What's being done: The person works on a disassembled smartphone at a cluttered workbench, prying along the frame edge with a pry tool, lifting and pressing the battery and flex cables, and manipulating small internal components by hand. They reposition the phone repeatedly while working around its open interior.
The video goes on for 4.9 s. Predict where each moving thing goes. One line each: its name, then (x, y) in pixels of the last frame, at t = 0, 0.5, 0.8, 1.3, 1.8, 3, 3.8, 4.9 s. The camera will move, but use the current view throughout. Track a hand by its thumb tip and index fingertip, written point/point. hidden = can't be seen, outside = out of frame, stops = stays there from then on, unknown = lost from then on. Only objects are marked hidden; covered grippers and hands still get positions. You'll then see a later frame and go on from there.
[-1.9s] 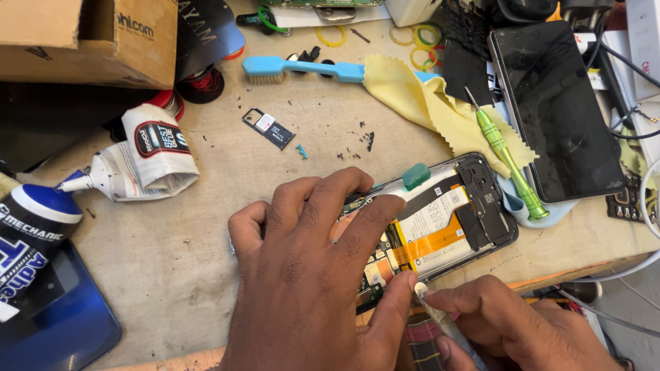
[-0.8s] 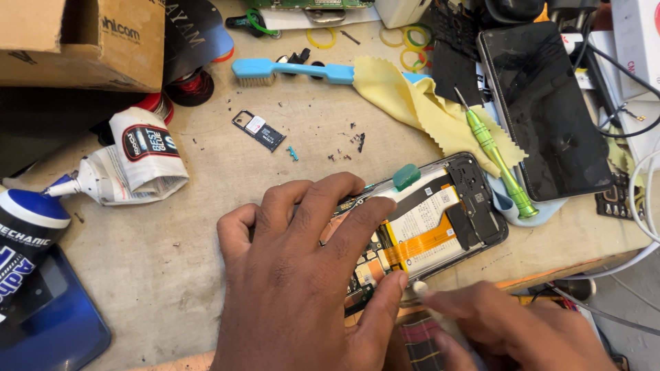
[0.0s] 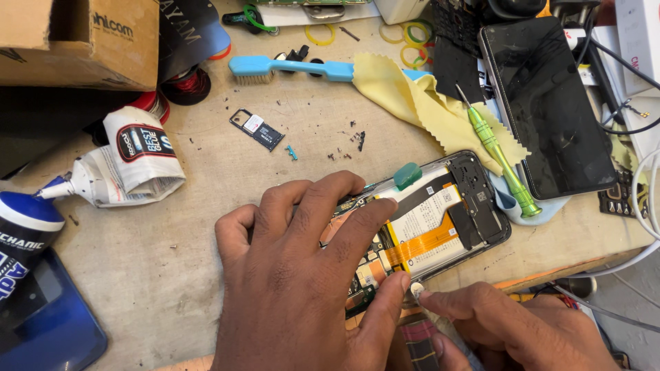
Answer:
disassembled smartphone: (394, 230) (392, 230) (392, 231) (405, 245) (416, 257) (417, 277) (408, 264) (397, 255)
metal pry blade: (442, 324) (443, 321) (443, 324) (449, 326) (495, 101) (421, 71) stops
left hand: (397, 291)/(381, 212) (395, 292)/(382, 212) (395, 290)/(384, 213) (406, 297)/(395, 220) (427, 317)/(398, 222) (436, 325)/(406, 236) (404, 343)/(365, 216) (379, 340)/(348, 217)
right hand: (443, 343)/(435, 309) (445, 342)/(436, 305) (447, 338)/(434, 302) (446, 346)/(430, 309) (451, 132)/(441, 101) (431, 157)/(411, 132) (389, 160)/(381, 134) (379, 171)/(375, 155)

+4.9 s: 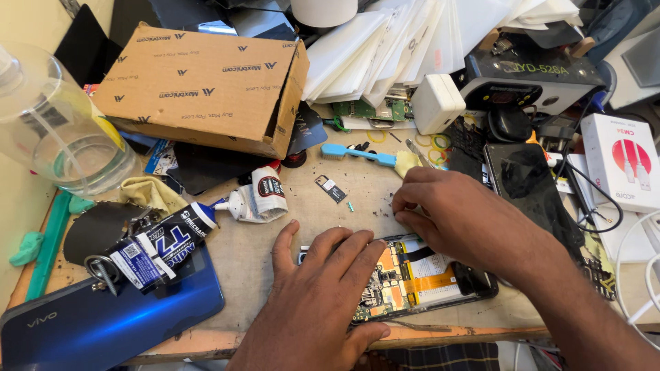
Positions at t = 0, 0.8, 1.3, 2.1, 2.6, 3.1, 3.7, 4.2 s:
disassembled smartphone: (404, 274) (396, 272) (394, 271) (394, 271) (394, 271) (406, 271) (405, 234) (395, 213)
tiny teal side button: (351, 206) (351, 206) (351, 206) (367, 197) (378, 191) (408, 217) (448, 254) (430, 222)
tiny black button strip: hidden hidden (380, 237) (273, 241) stops
left hand: (385, 337)/(375, 246) (388, 299)/(373, 244) (380, 261)/(371, 243) (267, 249)/(264, 240) (312, 289)/(302, 244) (378, 339)/(383, 260) (393, 261)/(378, 238) (395, 237)/(389, 208)
right hand: (399, 220)/(398, 210) (421, 216)/(405, 209) (402, 249)/(393, 234) (353, 215)/(342, 200) (393, 208)/(395, 194) (464, 297)/(460, 281) (458, 259)/(469, 229) (444, 229)/(455, 199)

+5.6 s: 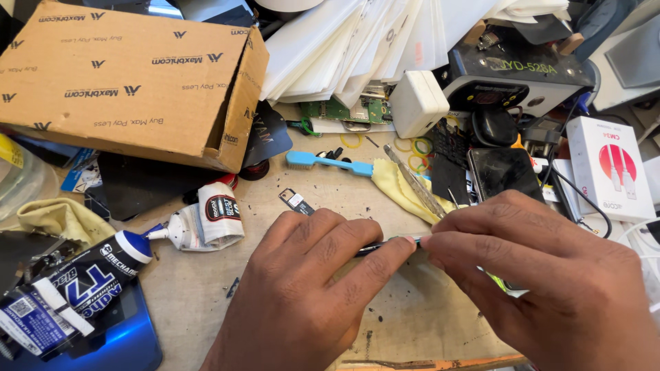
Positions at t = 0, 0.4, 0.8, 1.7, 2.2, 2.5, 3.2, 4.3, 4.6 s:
disassembled smartphone: (379, 246) (402, 245) (397, 280) (387, 297) stops
tiny teal side button: (418, 239) hidden hidden hidden hidden hidden outside hidden hidden
tiny black button strip: (233, 288) (233, 288) (233, 288) (233, 288) (286, 317) (323, 337) outside hidden hidden
left hand: (362, 283)/(400, 239) (385, 270)/(396, 228) (391, 325)/(390, 298) (231, 315)/(223, 285) (237, 307)/(237, 293) (303, 340)/(290, 340) outside unknown
right hand: (444, 259)/(435, 235) (441, 259)/(437, 233) (440, 306)/(445, 273) (409, 310)/(402, 276) (411, 308)/(406, 277) (431, 342)/(434, 313) outside outside outside

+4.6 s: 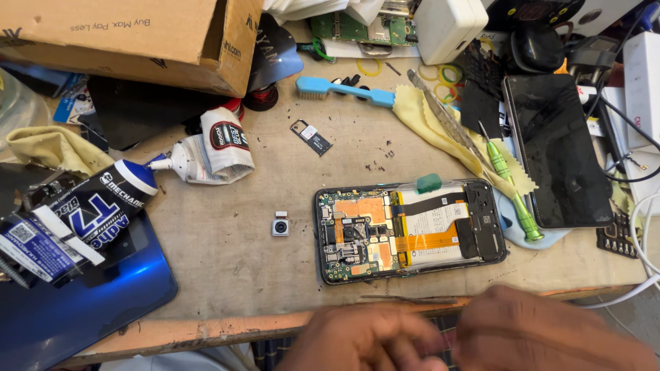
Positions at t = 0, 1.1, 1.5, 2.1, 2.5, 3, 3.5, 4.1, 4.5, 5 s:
right hand: (470, 363)/(462, 344) (447, 284)/(452, 270) (447, 284)/(450, 267) (431, 286)/(433, 264) (428, 287)/(430, 266) (425, 286)/(428, 265) (422, 279)/(427, 263) (414, 273)/(422, 258) stops

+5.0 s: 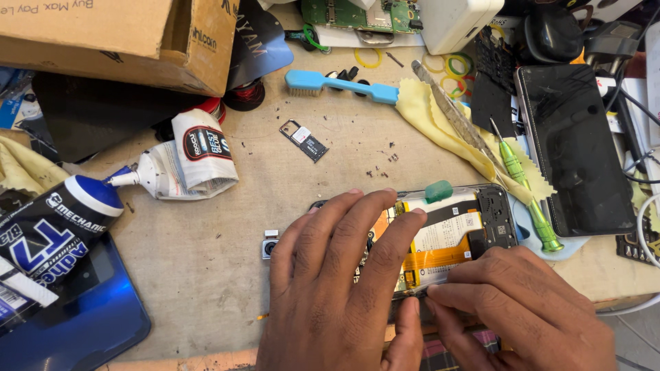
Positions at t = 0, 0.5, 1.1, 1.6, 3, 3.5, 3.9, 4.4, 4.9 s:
left hand: (407, 310)/(412, 214) (406, 302)/(410, 211) (406, 309)/(408, 210) (407, 322)/(416, 219) (405, 318)/(412, 207) (406, 315)/(410, 214) (409, 311)/(405, 212) (408, 311)/(408, 210) (412, 325)/(415, 220)
right hand: (432, 296)/(442, 284) (430, 298)/(440, 282) (438, 298)/(445, 278) (439, 313)/(447, 290) (440, 317)/(445, 295) (442, 318)/(446, 297) (442, 316)/(443, 289) (445, 315)/(444, 286) (450, 321)/(450, 292)

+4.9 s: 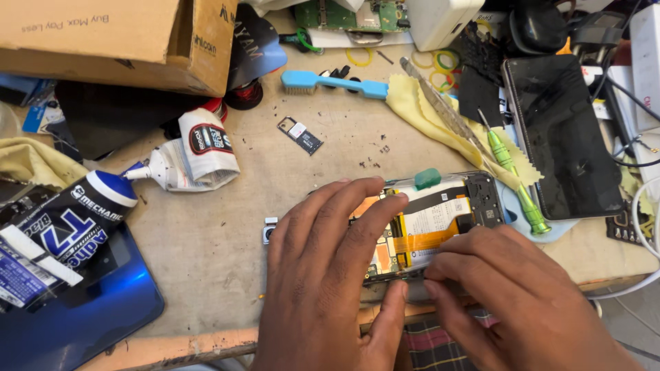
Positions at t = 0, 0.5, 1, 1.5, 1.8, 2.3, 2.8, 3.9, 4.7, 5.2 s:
disassembled smartphone: (403, 227) (403, 228) (404, 225) (399, 224) (402, 224) (400, 223) (396, 222) (394, 219) stops
left hand: (400, 295)/(396, 196) (409, 288)/(396, 186) (407, 283)/(394, 188) (406, 284)/(392, 189) (405, 284)/(395, 193) (402, 283)/(393, 189) (401, 285)/(387, 188) (397, 279)/(386, 173) stops
right hand: (439, 296)/(438, 268) (449, 294)/(450, 270) (453, 293)/(454, 270) (448, 293)/(448, 266) (443, 294)/(441, 266) (436, 291)/(432, 261) (429, 289)/(432, 268) (426, 287)/(431, 264) (430, 289)/(433, 268) (437, 293)/(451, 277)

